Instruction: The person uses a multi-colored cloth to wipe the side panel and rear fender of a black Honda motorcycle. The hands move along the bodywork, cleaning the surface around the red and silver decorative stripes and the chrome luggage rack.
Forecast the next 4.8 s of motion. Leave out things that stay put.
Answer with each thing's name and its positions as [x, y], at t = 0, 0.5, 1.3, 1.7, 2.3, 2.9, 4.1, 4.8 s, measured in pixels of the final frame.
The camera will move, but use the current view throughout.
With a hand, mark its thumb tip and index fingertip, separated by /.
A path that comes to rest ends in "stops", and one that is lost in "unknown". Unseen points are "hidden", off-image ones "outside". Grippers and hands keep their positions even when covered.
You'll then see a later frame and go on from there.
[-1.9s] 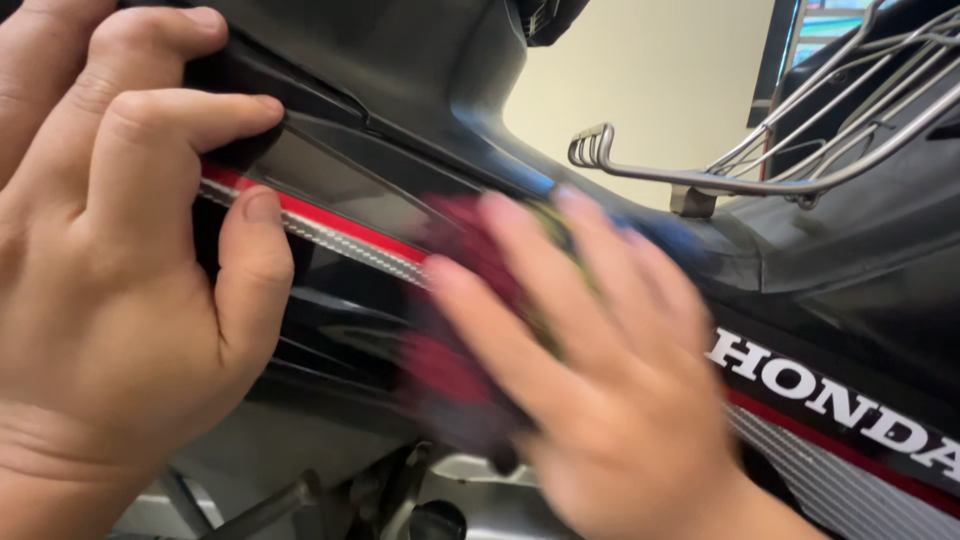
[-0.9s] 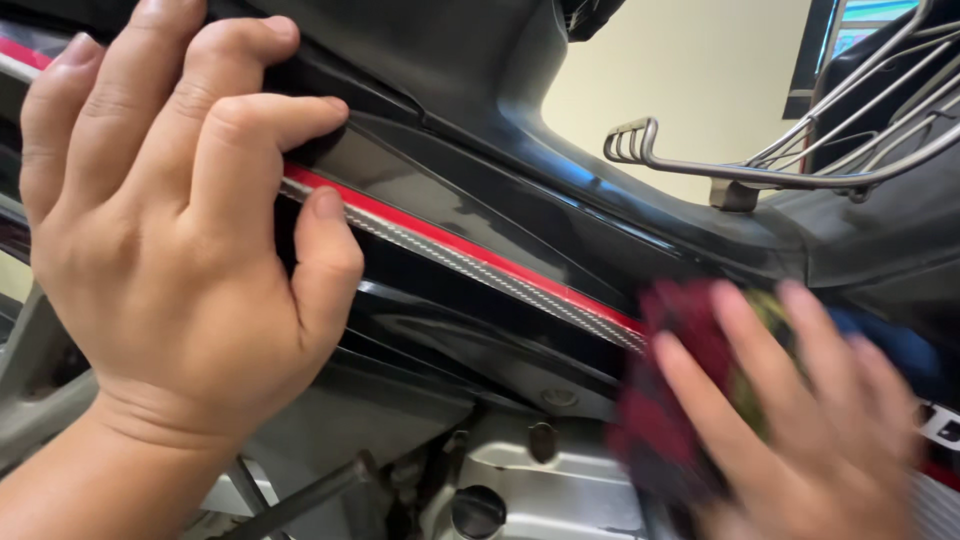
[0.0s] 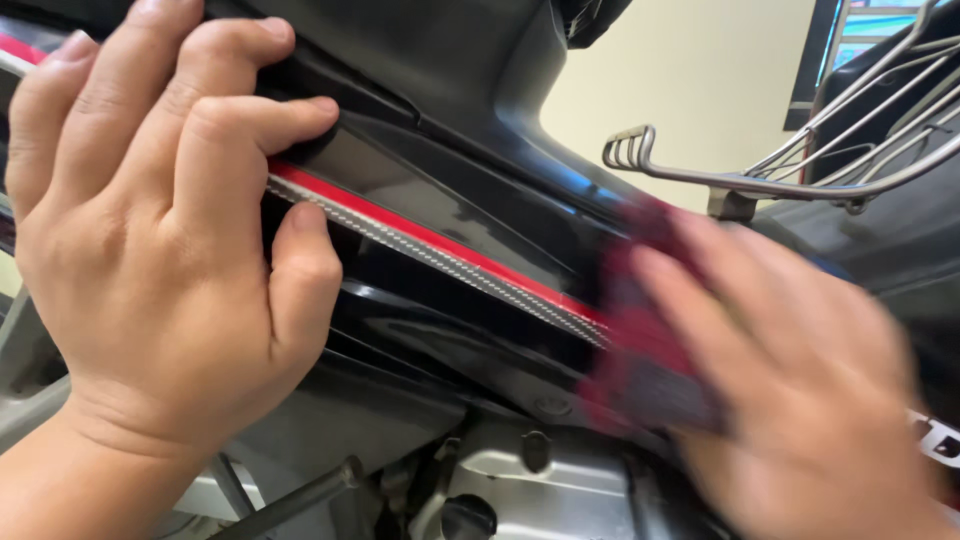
multi-colored cloth: [690, 315] [694, 310] [622, 285] [711, 410] [687, 389] [661, 290] [841, 371] [578, 246]
left hand: [295, 201]/[308, 139] [292, 212]/[294, 152] [313, 213]/[311, 152] [310, 214]/[308, 148] [341, 213]/[334, 141] [339, 216]/[331, 139] [334, 205]/[319, 116] [340, 206]/[328, 106]
right hand: [683, 389]/[662, 276] [679, 380]/[670, 264] [524, 382]/[599, 207] [645, 482]/[609, 420] [651, 442]/[602, 395] [626, 360]/[644, 231] [750, 474]/[766, 329] [492, 342]/[560, 169]

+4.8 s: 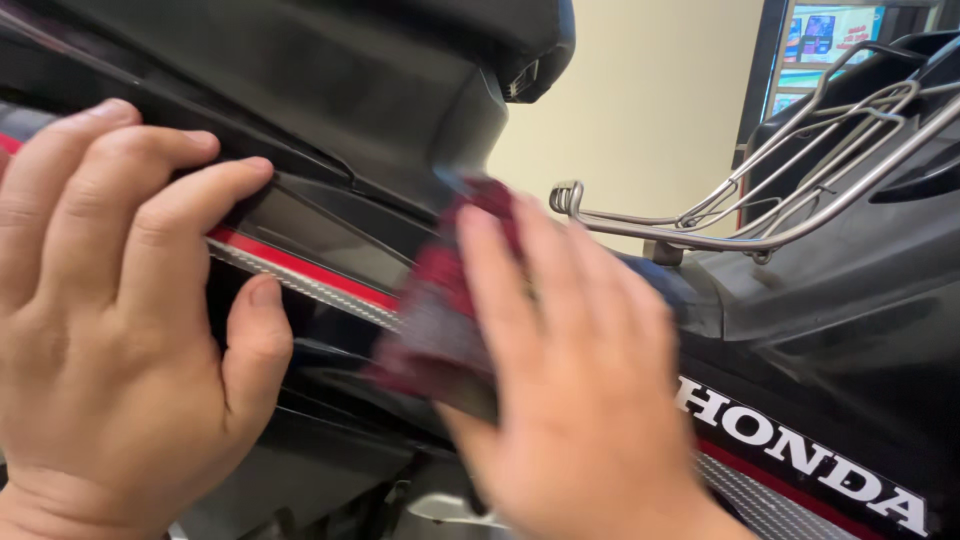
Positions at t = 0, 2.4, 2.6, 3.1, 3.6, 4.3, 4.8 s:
multi-colored cloth: [502, 300] [745, 350] [653, 409] [516, 341] [561, 371] [450, 305] [431, 294]
left hand: [259, 270]/[252, 174] [676, 511]/[735, 347] [618, 537]/[692, 317] [442, 265]/[438, 169] [428, 275]/[446, 175] [409, 262]/[414, 180] unknown

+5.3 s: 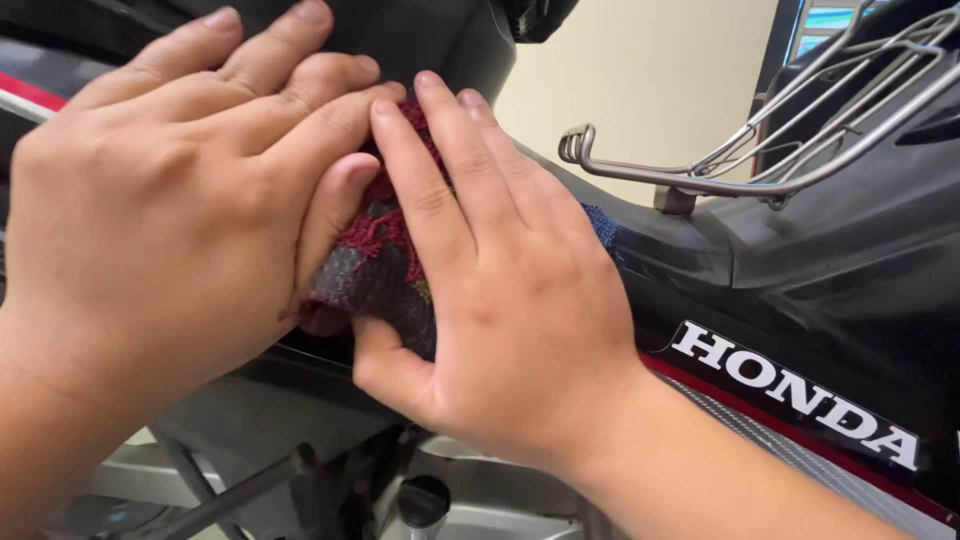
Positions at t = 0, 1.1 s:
multi-colored cloth: [420, 240] [565, 309]
left hand: [363, 151]/[390, 101] [334, 163]/[379, 117]
right hand: [388, 340]/[407, 145] [522, 391]/[531, 223]

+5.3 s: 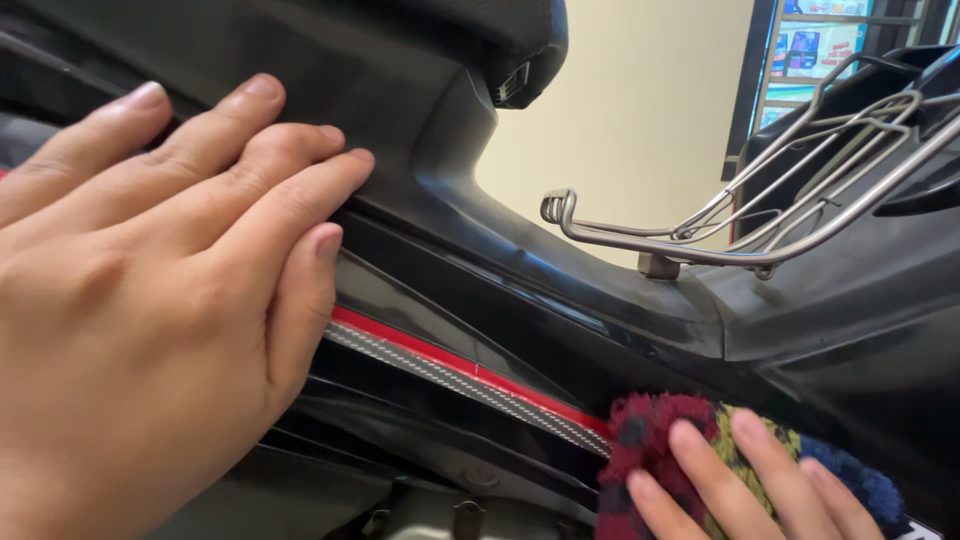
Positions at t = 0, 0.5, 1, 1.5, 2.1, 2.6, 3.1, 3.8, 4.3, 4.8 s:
multi-colored cloth: [727, 472] [688, 505] [591, 455] [570, 416] [671, 464] [656, 452] [561, 422] [703, 489] [666, 453] [541, 411]
right hand: [636, 521]/[628, 457] outside/[567, 477] outside/[502, 407] outside/[508, 363] outside/[567, 420] [579, 539]/[564, 401] [511, 526]/[479, 397] outside/[620, 463] [604, 538]/[593, 439] [500, 499]/[486, 374]

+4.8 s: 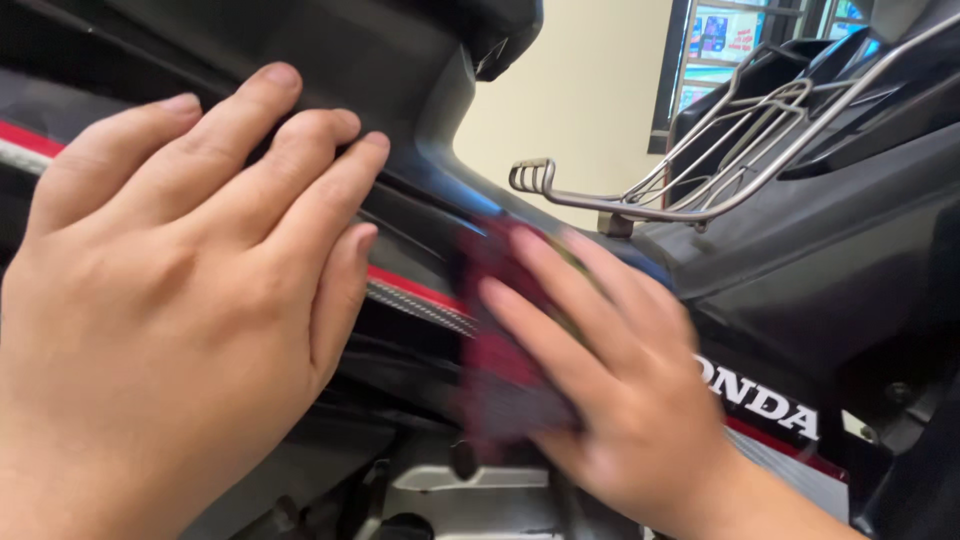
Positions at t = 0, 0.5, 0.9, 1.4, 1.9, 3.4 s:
multi-colored cloth: [547, 330] [561, 295] [582, 304] [695, 342] [743, 350] outside
left hand: [352, 102]/[370, 45] [417, 197]/[429, 157] [435, 193]/[439, 150] [431, 200]/[443, 147] [449, 210]/[451, 140] outside
right hand: [515, 409]/[498, 301] [517, 384]/[513, 273] [522, 386]/[542, 259] [635, 405]/[638, 302] [680, 406]/[683, 308] unknown

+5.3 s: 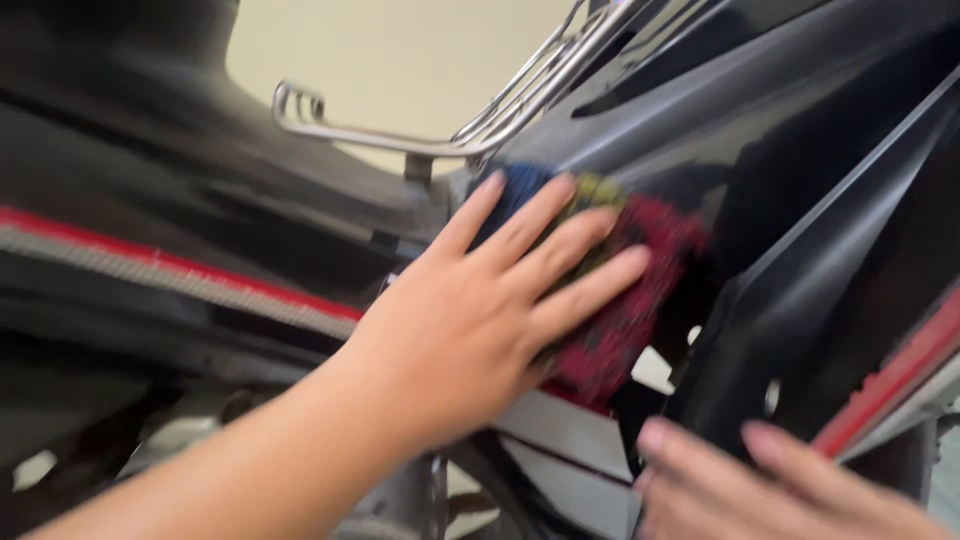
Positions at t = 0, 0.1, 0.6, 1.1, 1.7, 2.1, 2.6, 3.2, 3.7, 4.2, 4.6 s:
multi-colored cloth: [582, 278] [607, 233] [572, 273] [599, 226] [663, 205] [795, 111] [843, 61] [811, 84] [615, 233] [660, 215] [821, 63]
left hand: [565, 351]/[650, 263] [614, 332]/[683, 220] [562, 343]/[640, 249] [569, 307]/[679, 218] [617, 286]/[732, 207] [768, 213]/[897, 87] [804, 200]/[949, 51] [787, 212]/[914, 62] [607, 327]/[708, 211] [638, 292]/[760, 205] [817, 160]/[928, 36]

